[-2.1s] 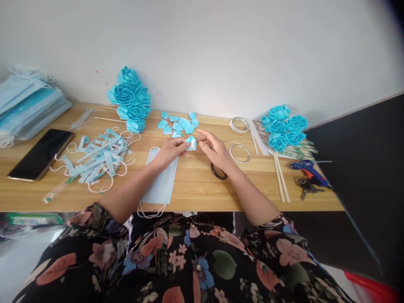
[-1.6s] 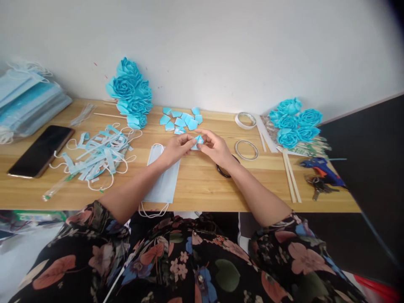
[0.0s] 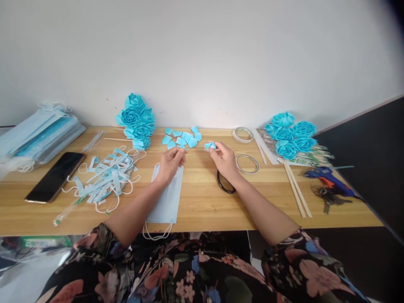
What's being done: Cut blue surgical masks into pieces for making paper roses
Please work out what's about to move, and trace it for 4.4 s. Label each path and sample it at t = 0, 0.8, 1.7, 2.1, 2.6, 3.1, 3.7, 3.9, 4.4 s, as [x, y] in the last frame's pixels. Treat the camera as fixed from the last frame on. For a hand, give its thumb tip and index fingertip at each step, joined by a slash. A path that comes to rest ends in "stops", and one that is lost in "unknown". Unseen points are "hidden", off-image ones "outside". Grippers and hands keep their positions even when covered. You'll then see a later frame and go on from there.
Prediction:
folded blue mask petal: [210, 146] [203, 157] [178, 163] [185, 158] stops
left hand: [187, 149]/[187, 156] [156, 124]/[159, 132] [179, 154]/[178, 160] [182, 155]/[187, 148] [164, 144]/[169, 138] [166, 144]/[172, 139] [166, 146]/[172, 140] [168, 146]/[173, 141] [163, 145]/[169, 138]
right hand: [206, 152]/[203, 146] [205, 159]/[199, 151] [195, 166]/[209, 172] [217, 147]/[218, 150] [184, 152]/[181, 147] [185, 141]/[184, 144] [188, 163]/[186, 149] [184, 173]/[183, 155] [183, 141]/[184, 123]

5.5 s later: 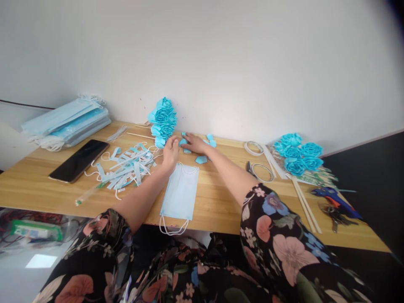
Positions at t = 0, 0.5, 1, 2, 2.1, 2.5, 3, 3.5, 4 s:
right hand: [181, 142]/[183, 135] [202, 144]/[204, 137] [199, 151]/[202, 141] [203, 150]/[206, 136] [199, 156]/[203, 143] [198, 158]/[200, 147] [203, 153]/[200, 153] [200, 155]/[200, 154] [207, 152]/[209, 142]

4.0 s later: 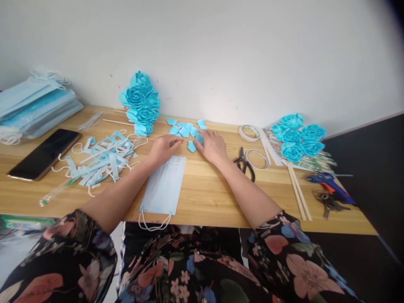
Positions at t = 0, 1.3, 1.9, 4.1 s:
left hand: [180, 142]/[185, 142] [170, 134]/[176, 129] [168, 132]/[174, 128] [170, 137]/[177, 134]
right hand: [195, 140]/[199, 129] [180, 129]/[182, 119] [199, 116]/[192, 118] [238, 273]/[223, 263]

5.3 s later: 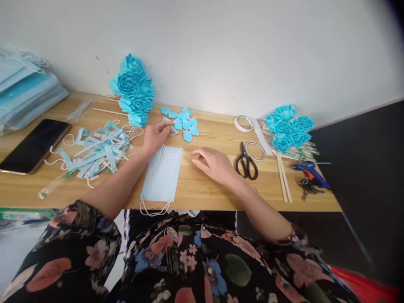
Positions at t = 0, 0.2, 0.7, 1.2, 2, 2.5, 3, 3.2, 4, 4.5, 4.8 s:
light blue surgical mask: [162, 173] [162, 173] [170, 170] [178, 172] [187, 154] [202, 152] [200, 148] [199, 150] [190, 147] [189, 152] [188, 158]
light blue surgical mask: hidden hidden hidden hidden [166, 177] [172, 176] [171, 178] [170, 182] [182, 187] stops
left hand: [169, 127]/[175, 126] [173, 130]/[179, 128] [182, 133]/[183, 136] [179, 133]/[183, 130] [174, 132]/[178, 130] [171, 133]/[174, 135] [182, 144]/[186, 146] [183, 149]/[179, 157] [191, 147]/[190, 141] [192, 152]/[191, 148] [189, 154]/[192, 152]
right hand: [194, 160]/[192, 156] [180, 154]/[179, 149] [192, 133]/[193, 138] [194, 131]/[193, 134] [202, 134]/[201, 126] [216, 125]/[211, 115] [216, 128]/[216, 118] [217, 127]/[217, 119] [210, 125]/[206, 119] [197, 134]/[197, 131] [213, 126]/[212, 123]

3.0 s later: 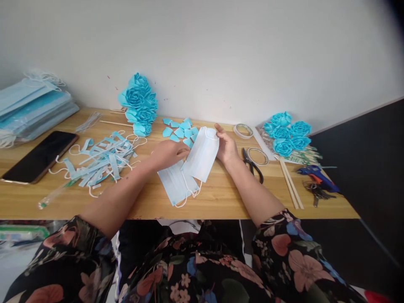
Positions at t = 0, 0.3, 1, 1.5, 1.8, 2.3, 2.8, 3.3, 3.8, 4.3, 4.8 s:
light blue surgical mask: [203, 154] [202, 155] [193, 152] [192, 158] [192, 163] [190, 149] [191, 142] [193, 147] [191, 151] [186, 138] [193, 128]
light blue surgical mask: [176, 182] [175, 185] [189, 182] stops
left hand: [184, 151]/[189, 153] [186, 156]/[182, 164] [194, 153]/[192, 148] [195, 157]/[193, 155] [193, 159]/[195, 158] [189, 146]/[192, 143] [186, 138]/[187, 135] [187, 137]/[191, 138] [184, 132]/[185, 138] [175, 125]/[182, 129] [190, 142]/[182, 139]
right hand: [217, 135]/[216, 126] [218, 134]/[217, 127] [211, 131]/[207, 126] [199, 141]/[198, 139] [214, 132]/[212, 131] [206, 138]/[204, 125] [210, 131]/[206, 132] [204, 136]/[199, 139] [203, 134]/[201, 141] [199, 140]/[197, 147] [206, 133]/[206, 142]

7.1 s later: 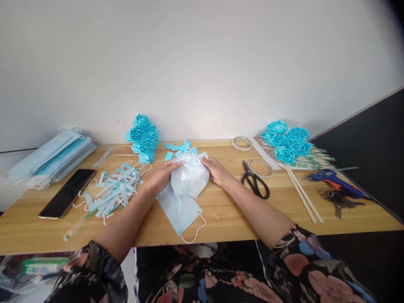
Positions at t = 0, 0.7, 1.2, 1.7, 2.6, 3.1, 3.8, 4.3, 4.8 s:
light blue surgical mask: [189, 174] [192, 173] [189, 181] [187, 177] [191, 166] [193, 167] [191, 161] [185, 157] [184, 155]
left hand: [183, 162]/[185, 165] [180, 158]/[182, 162] [184, 161]/[182, 169] [183, 162]/[182, 167] [182, 151]/[179, 160] unknown
right hand: [202, 158]/[198, 166] [208, 152]/[196, 160] [197, 163]/[198, 165] [202, 156]/[202, 164] [204, 151]/[199, 158] [208, 147]/[200, 157] [202, 152]/[198, 159] [197, 160]/[197, 165] [203, 153]/[200, 164]

